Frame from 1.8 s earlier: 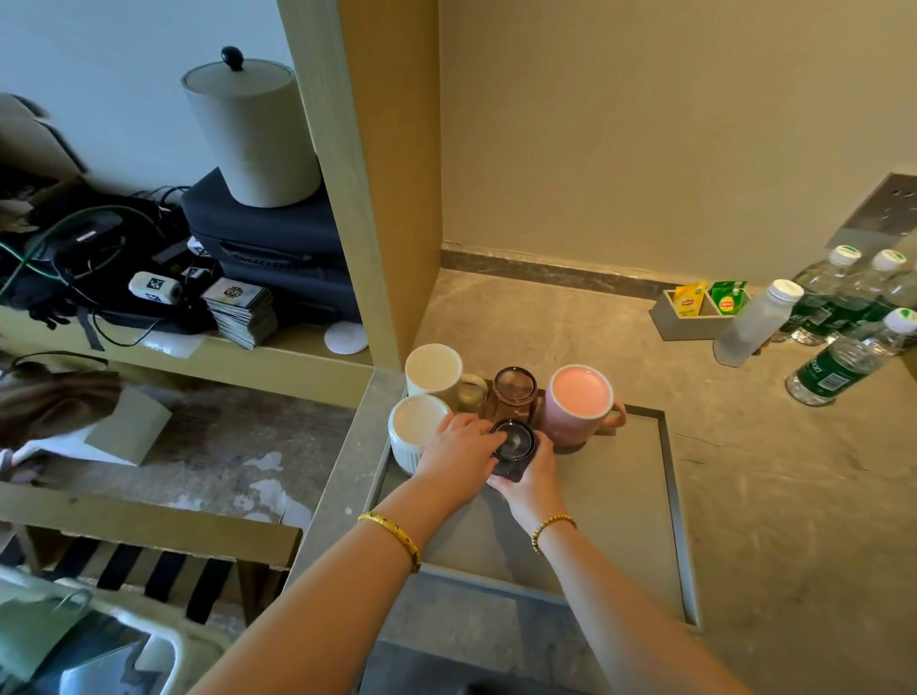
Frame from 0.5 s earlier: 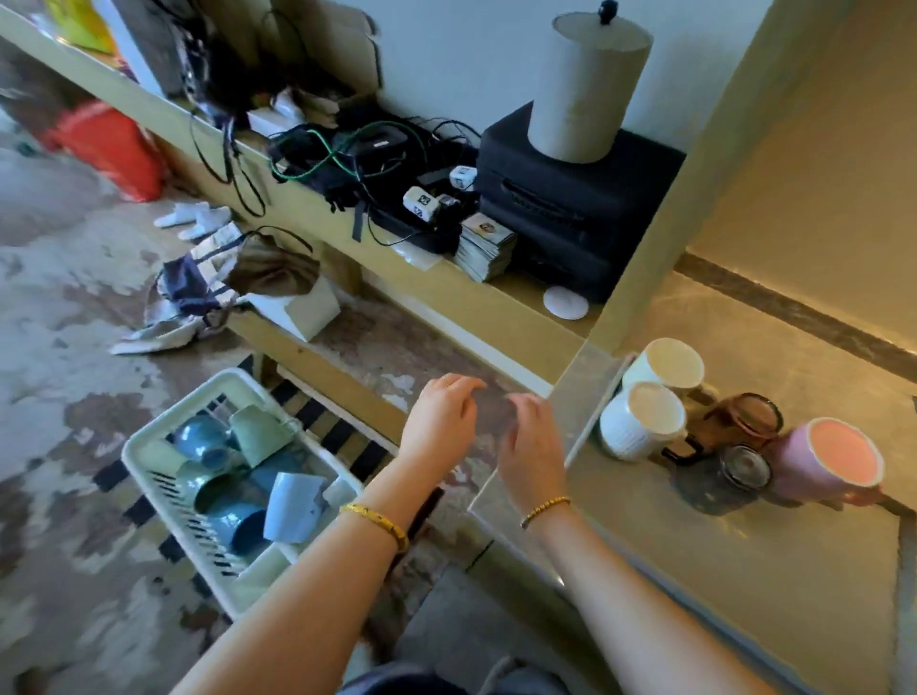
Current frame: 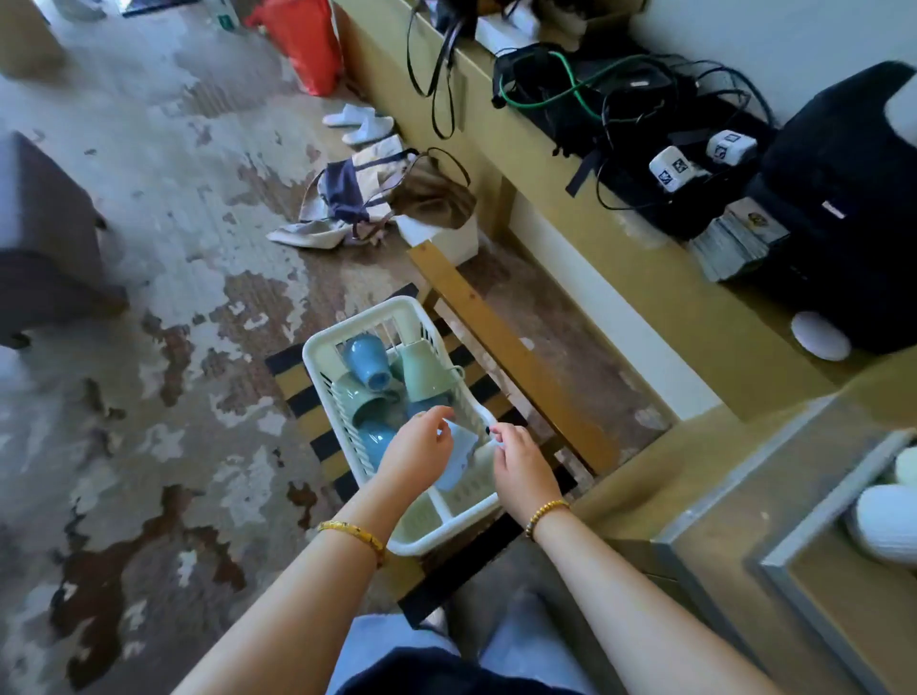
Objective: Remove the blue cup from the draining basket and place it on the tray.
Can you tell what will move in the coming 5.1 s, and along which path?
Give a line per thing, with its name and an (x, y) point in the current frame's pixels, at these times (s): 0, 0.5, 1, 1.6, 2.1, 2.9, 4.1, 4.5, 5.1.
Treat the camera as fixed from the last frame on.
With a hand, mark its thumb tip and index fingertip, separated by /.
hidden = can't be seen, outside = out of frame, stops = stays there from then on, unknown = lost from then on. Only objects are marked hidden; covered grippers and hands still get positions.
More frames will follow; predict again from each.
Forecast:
large light blue mug: (457, 454) (442, 444) (448, 442) (410, 435) (445, 394) outside outside outside outside
left hand: (441, 421)/(450, 405) (430, 463)/(413, 431) (468, 460)/(426, 418) (433, 431)/(393, 410) (458, 383)/(439, 367) outside outside outside outside
right hand: (499, 443)/(490, 426) (457, 439)/(461, 418) (449, 436)/(451, 434) (458, 423)/(451, 413) (498, 390)/(482, 402) outside outside outside outside

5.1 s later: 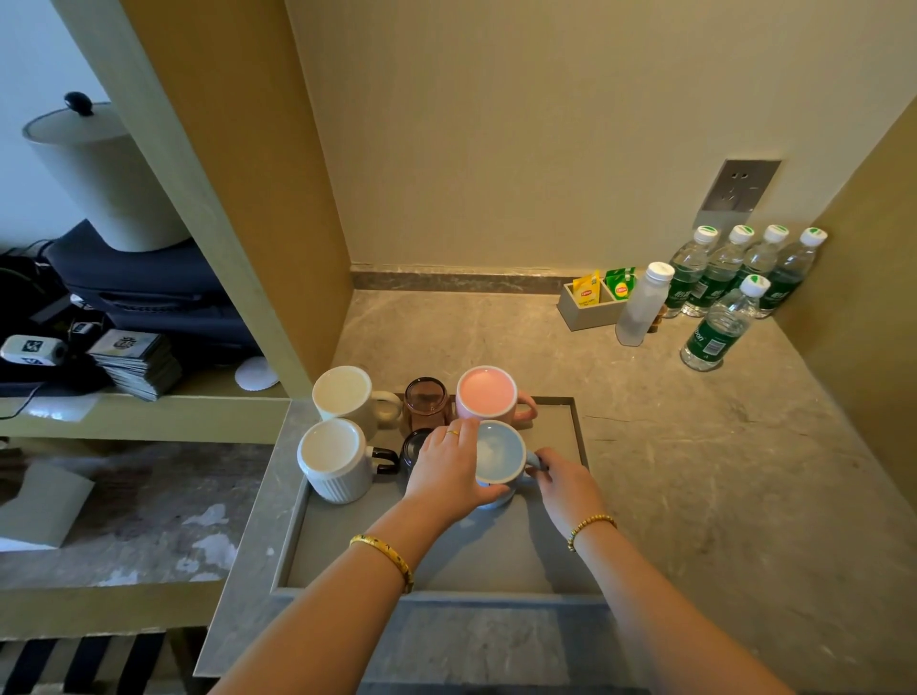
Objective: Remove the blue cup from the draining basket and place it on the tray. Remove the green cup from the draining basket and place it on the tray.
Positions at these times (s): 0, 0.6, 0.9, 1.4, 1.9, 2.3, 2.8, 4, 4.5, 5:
left hand: (509, 484)/(479, 420) (497, 483)/(474, 420) (485, 473)/(465, 419) (222, 486)/(229, 458) outside outside outside outside outside outside
right hand: (535, 465)/(530, 466) (547, 476)/(539, 483) (550, 471)/(548, 443) (290, 483)/(281, 458) outside outside outside outside outside (29, 612)/(20, 608)

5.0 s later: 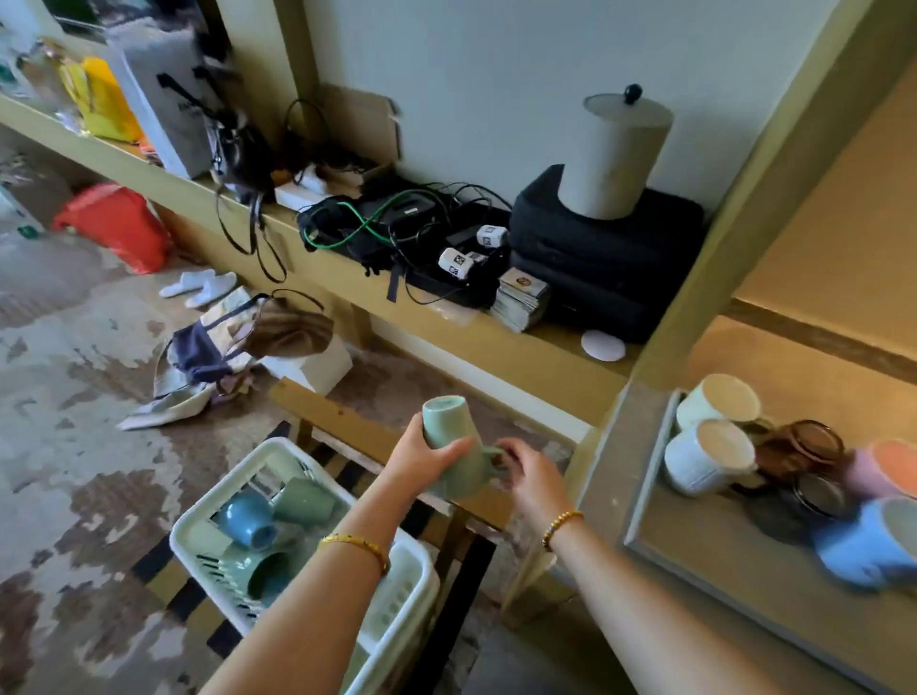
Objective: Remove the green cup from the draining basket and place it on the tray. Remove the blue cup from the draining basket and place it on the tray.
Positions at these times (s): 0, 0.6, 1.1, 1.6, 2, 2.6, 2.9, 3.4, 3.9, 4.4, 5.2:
pale green tapered mug: (456, 446) (699, 497) (698, 523) stops
teal blue tapered mug: (248, 519) (248, 519) (248, 519) (248, 519) (248, 519) (248, 519) (248, 519) (248, 519) (248, 520) (250, 523) (219, 506)
left hand: (471, 437)/(445, 416) (747, 516)/(715, 464) (743, 553)/(717, 491) (728, 551)/(700, 485) (717, 535)/(688, 476) (487, 463)/(480, 443) (330, 509)/(332, 496) (258, 578)/(236, 566) (252, 549)/(229, 536) (251, 560)/(242, 548) (182, 484)/(207, 507)
right hand: (504, 454)/(491, 447) (742, 528)/(729, 515) (735, 552)/(727, 539) (739, 550)/(728, 538) (754, 561)/(748, 526) (552, 480)/(537, 454) (400, 502)/(382, 483) (299, 537)/(300, 511) (259, 523)/(283, 512) (246, 538)/(270, 529) (238, 523)/(225, 472)

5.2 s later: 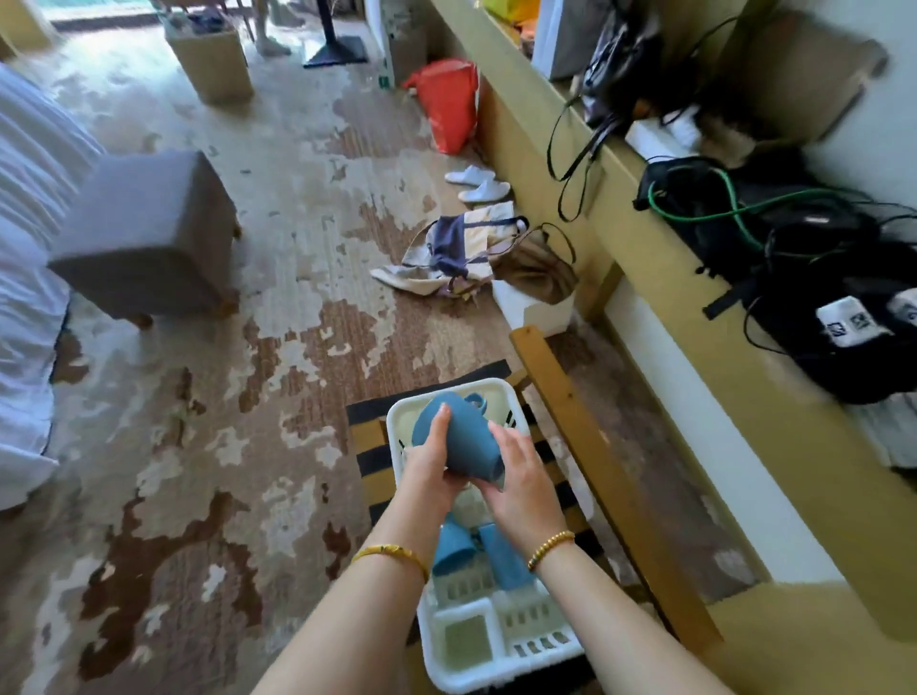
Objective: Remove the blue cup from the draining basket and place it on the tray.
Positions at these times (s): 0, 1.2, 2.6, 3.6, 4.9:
teal blue tapered mug: (460, 438) outside outside outside hidden
left hand: (450, 404)/(447, 429) outside outside outside (479, 521)/(481, 492)
right hand: (476, 475)/(488, 418) outside outside outside (530, 544)/(533, 511)

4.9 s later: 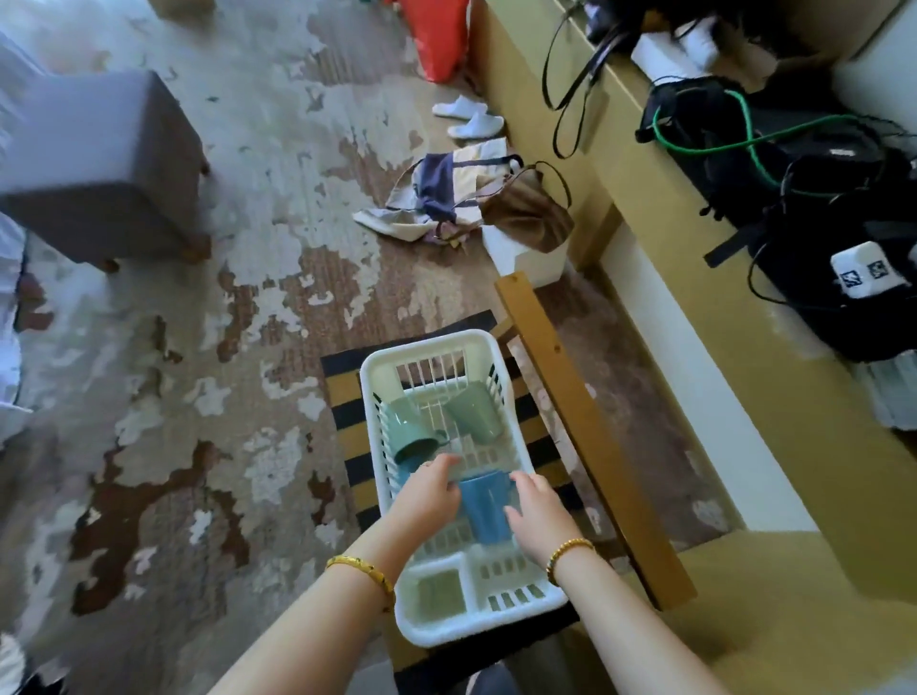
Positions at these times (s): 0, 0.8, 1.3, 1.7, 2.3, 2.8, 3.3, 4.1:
teal blue tapered mug: (487, 504) (480, 494) (460, 419) (483, 367) (568, 357) outside outside outside
left hand: (451, 479)/(455, 448) (457, 493)/(455, 469) (474, 463)/(442, 406) (488, 420)/(470, 333) (595, 316)/(521, 303) outside unknown
right hand: (504, 502)/(509, 467) (475, 486)/(478, 489) (480, 387)/(477, 396) (529, 339)/(505, 349) (613, 414)/(614, 408) outside outside outside

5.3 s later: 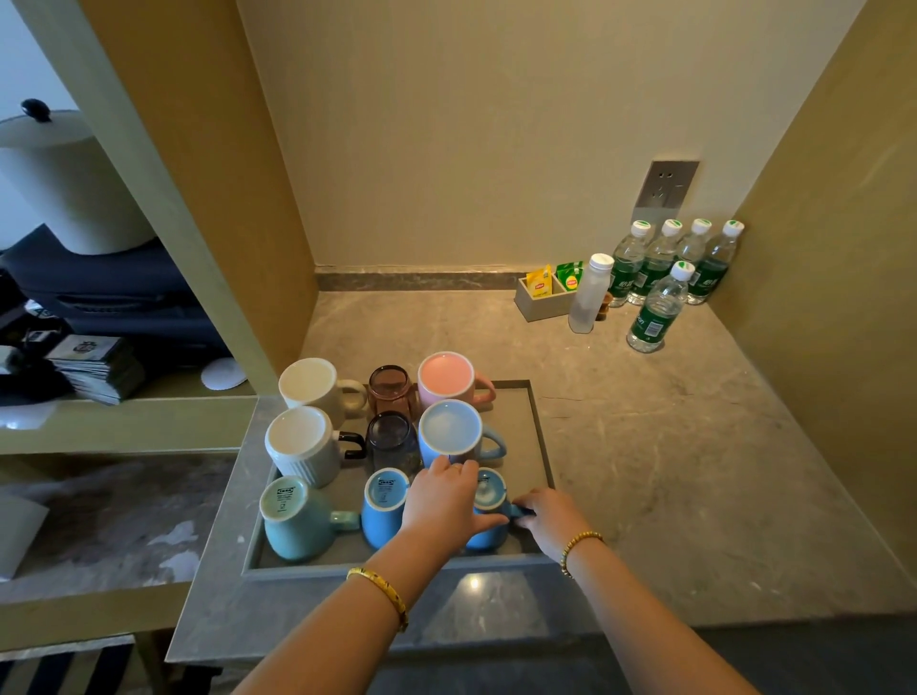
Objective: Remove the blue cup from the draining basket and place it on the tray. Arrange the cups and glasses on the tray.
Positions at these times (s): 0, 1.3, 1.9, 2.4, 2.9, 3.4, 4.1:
teal blue tapered mug: (486, 509) (459, 521) stops
left hand: (504, 511)/(471, 476) (374, 440)/(374, 420) (303, 393)/(299, 351) (324, 406)/(335, 357) (335, 394)/(320, 357) (307, 401)/(283, 385) (308, 438)/(288, 424)
right hand: (513, 510)/(513, 504) (447, 444)/(444, 444) (380, 390)/(388, 368) (378, 397)/(387, 362) (375, 395)/(384, 361) (318, 427)/(344, 426) (358, 401)/(357, 405)

